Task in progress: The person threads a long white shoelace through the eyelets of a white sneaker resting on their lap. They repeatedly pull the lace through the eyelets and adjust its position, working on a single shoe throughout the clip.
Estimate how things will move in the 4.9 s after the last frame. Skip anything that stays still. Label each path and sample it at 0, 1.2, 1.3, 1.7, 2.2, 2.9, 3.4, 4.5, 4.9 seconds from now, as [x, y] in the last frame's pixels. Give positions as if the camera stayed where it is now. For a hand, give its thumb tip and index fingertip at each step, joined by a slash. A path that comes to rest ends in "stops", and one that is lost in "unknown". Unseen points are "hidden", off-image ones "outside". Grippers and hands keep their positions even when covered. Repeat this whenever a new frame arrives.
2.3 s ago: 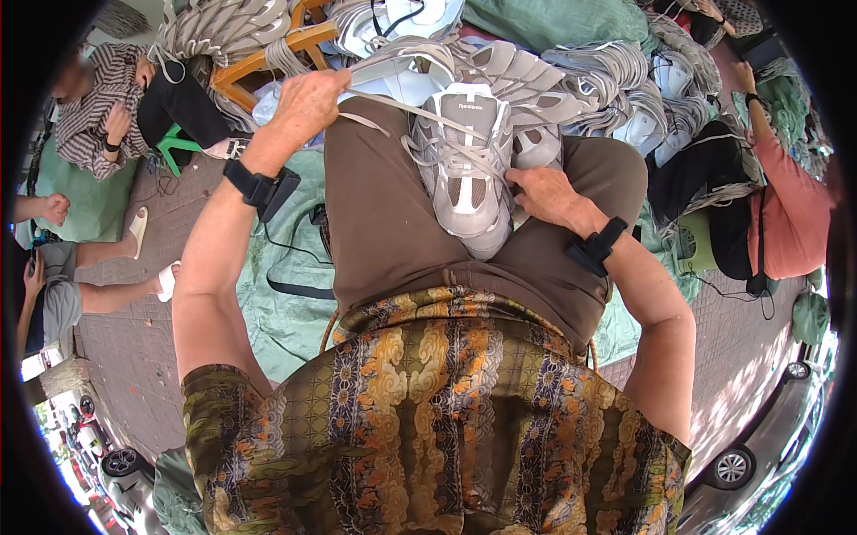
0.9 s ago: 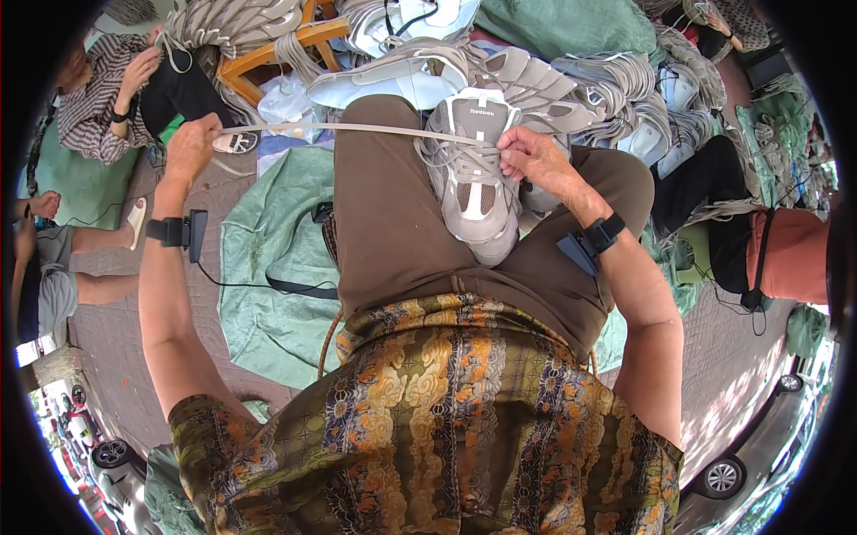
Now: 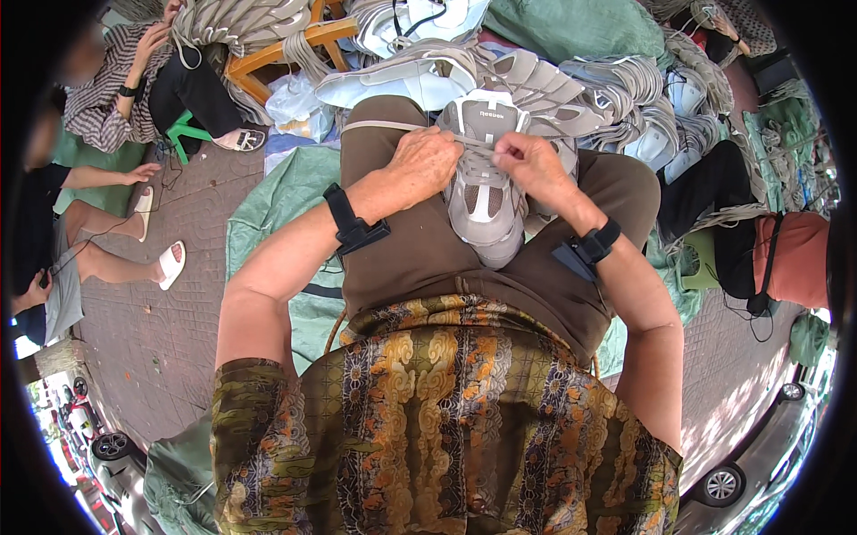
long white shoelace: [469, 142] [515, 141] [516, 141] [519, 143] [516, 139] [499, 149] [487, 147] [497, 149] [489, 151]
left hand: [450, 160]/[452, 152] [468, 152]/[476, 141] [466, 150]/[473, 141] [459, 141]/[467, 134] [469, 139]/[465, 130] [456, 135]/[465, 120] [436, 138]/[438, 131] [470, 147]/[472, 143] [473, 145]/[472, 140]
right hand: [496, 159]/[501, 161] [590, 143]/[591, 152] [599, 143]/[600, 152] [677, 148]/[670, 141] [697, 142]/[692, 136] [701, 178]/[701, 169] [527, 164]/[529, 158] [545, 143]/[544, 136] [508, 151]/[510, 143]

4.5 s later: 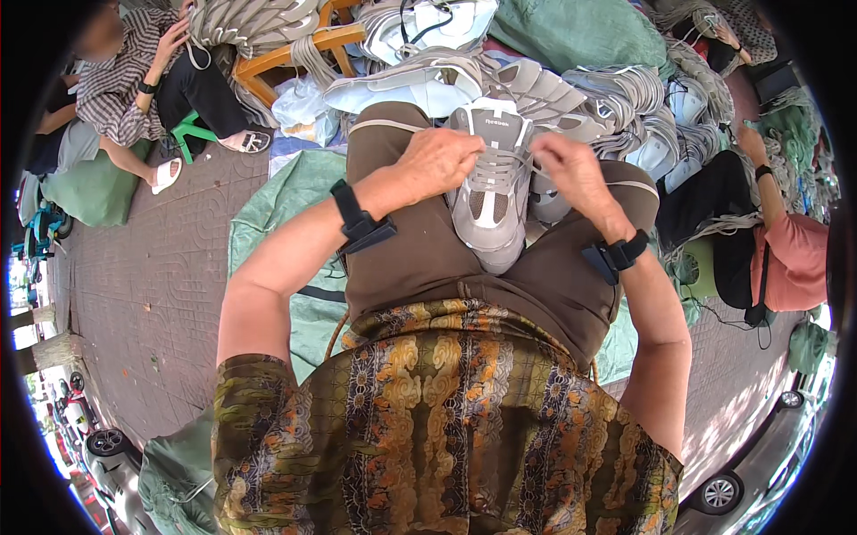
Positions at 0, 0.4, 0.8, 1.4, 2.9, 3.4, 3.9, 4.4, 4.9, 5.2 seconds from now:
grey and white sneaker: [490, 185] [487, 186] [485, 186] [486, 184] [484, 215] [484, 215] [487, 183] stops
long white shoelace: [498, 156] [490, 159] [487, 156] [489, 152] [474, 358] [521, 177] [495, 168] stops
left hand: [471, 154]/[474, 150] [474, 153]/[474, 148] [464, 157]/[462, 145] [429, 131]/[430, 128] unknown
right hand: [545, 151]/[544, 144] [509, 158]/[510, 151] [509, 156]/[509, 153] [543, 162]/[544, 159] unknown

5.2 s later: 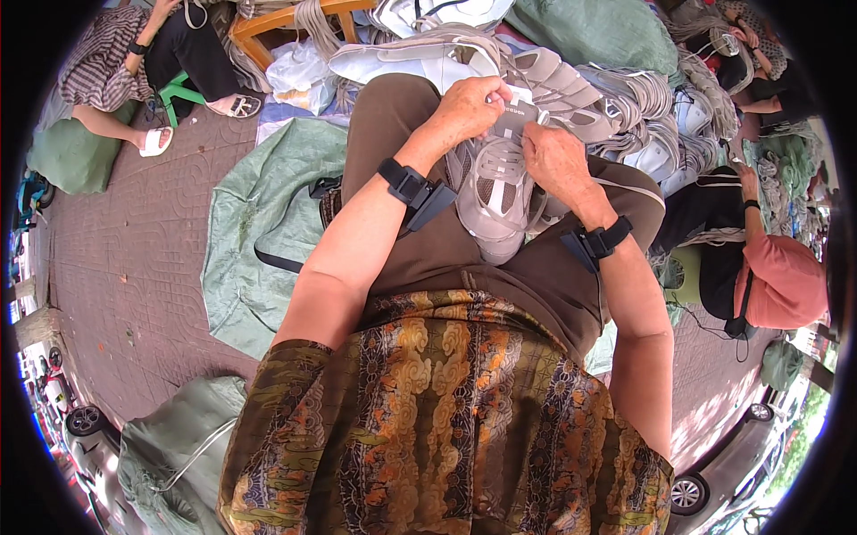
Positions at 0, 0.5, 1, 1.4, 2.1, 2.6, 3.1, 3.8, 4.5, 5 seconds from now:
long white shoelace: [502, 160] [506, 160] [506, 161] [504, 160] [501, 163] [502, 162] [499, 163] [571, 175] [511, 162] [502, 148]
left hand: [498, 107]/[508, 103] [506, 99]/[511, 97] [516, 125]/[508, 106] [519, 120]/[516, 113] [514, 122]/[514, 118] [514, 123]/[518, 118] [513, 119]/[514, 115] [489, 114]/[506, 111] [471, 149]/[464, 137] [485, 143]/[473, 140]
right hand: [531, 142]/[532, 142] [526, 140]/[526, 141] [534, 149]/[539, 148] [531, 149]/[536, 147] [530, 153]/[534, 151] [522, 146]/[529, 146] [518, 140]/[519, 137] [501, 144]/[499, 137] [533, 199]/[531, 182] [525, 148]/[535, 149]

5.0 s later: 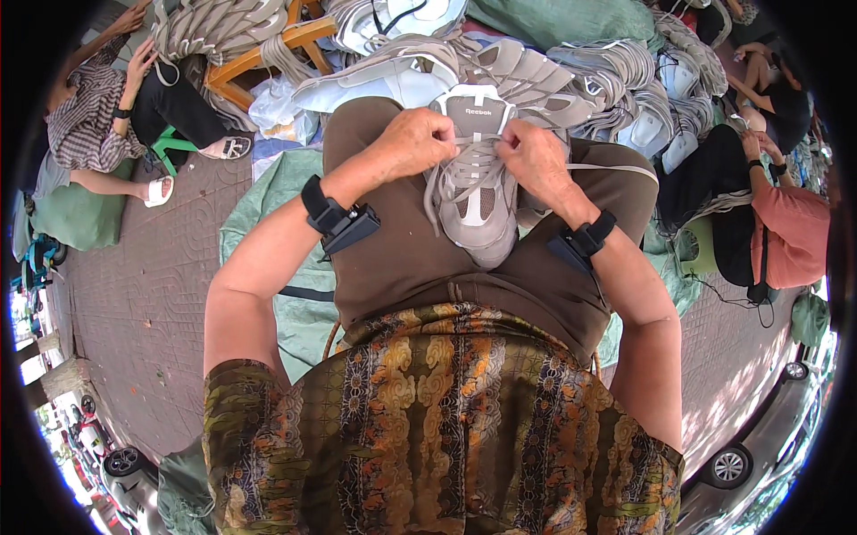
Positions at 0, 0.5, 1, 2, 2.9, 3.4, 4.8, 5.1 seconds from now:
long white shoelace: [477, 150] [466, 139] [435, 137] [428, 138] [578, 145] [758, 199] [456, 203] [463, 169]
left hand: [456, 149]/[445, 149] [380, 132]/[386, 150] [247, 164]/[259, 176] [218, 166]/[229, 169] [565, 142]/[585, 105] [743, 148]/[732, 84] [461, 191]/[454, 199] [451, 159]/[448, 166]
right hand: [502, 145]/[513, 144] [559, 110]/[552, 108] [502, 125]/[498, 126] [520, 133]/[523, 128] [604, 147]/[586, 151] [788, 237]/[771, 217] [477, 191]/[474, 188] [498, 152]/[492, 151]

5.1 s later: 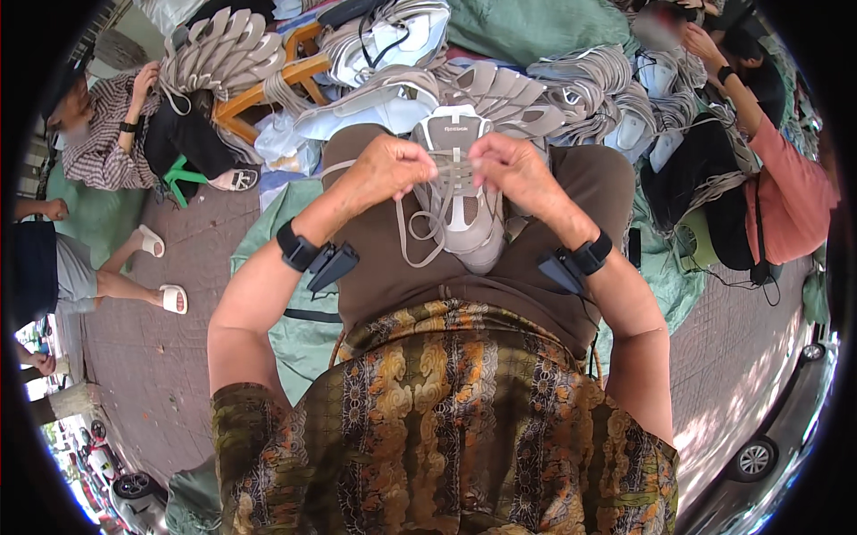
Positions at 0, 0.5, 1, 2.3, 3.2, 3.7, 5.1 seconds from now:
grey and white sneaker: [458, 190] [461, 189] [459, 191] [462, 192] [466, 186] [472, 187] [486, 171]
long white shoelace: [446, 181] [438, 183] [440, 185] [442, 189] [465, 154] [447, 173] [515, 147]
left hand: [433, 172]/[432, 178] [436, 143]/[436, 146] [434, 158]/[434, 154] [450, 149]/[450, 150] [439, 152]/[441, 156] [432, 159]/[437, 158] [479, 157]/[477, 152]
right hand: [476, 162]/[471, 162] [478, 114]/[483, 95] [458, 132]/[463, 119] [481, 152]/[472, 138] [561, 148]/[558, 138] [490, 150]/[486, 145] [736, 208]/[739, 214]

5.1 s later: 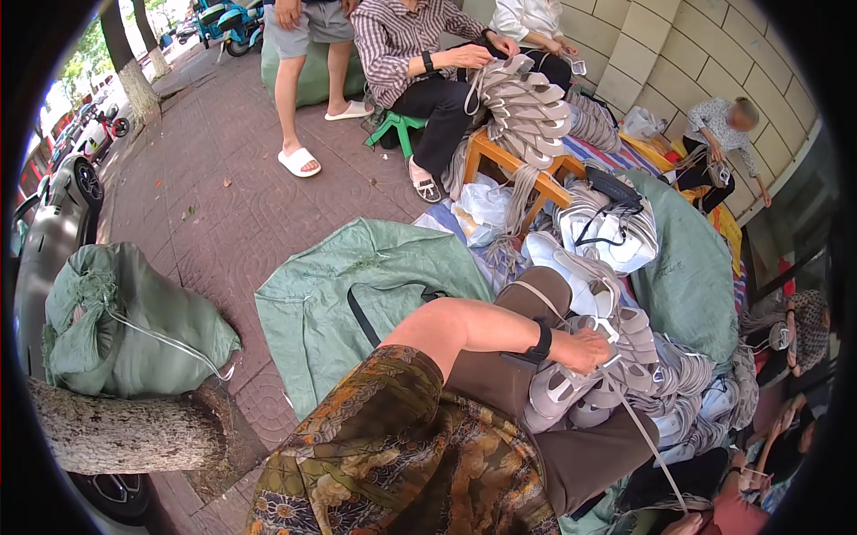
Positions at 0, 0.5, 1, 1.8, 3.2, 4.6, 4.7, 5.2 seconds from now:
grey and white sneaker: [572, 373] [572, 376] [556, 373] [551, 374] [550, 366] [547, 370] stops
long white shoelace: [609, 379] [608, 380] [590, 361] [584, 354] [587, 357] [579, 356] stops
left hand: [588, 365]/[590, 361] [582, 361]/[600, 354] [560, 335]/[562, 331] [544, 315]/[551, 317] [381, 215]/[382, 211] [571, 326]/[576, 327] [571, 326]/[578, 327] [571, 333]/[575, 333]
right hand: [691, 515]/[689, 520] [687, 528]/[698, 526] [669, 475]/[671, 474] [605, 393]/[608, 387] outside [603, 376]/[606, 372] stops

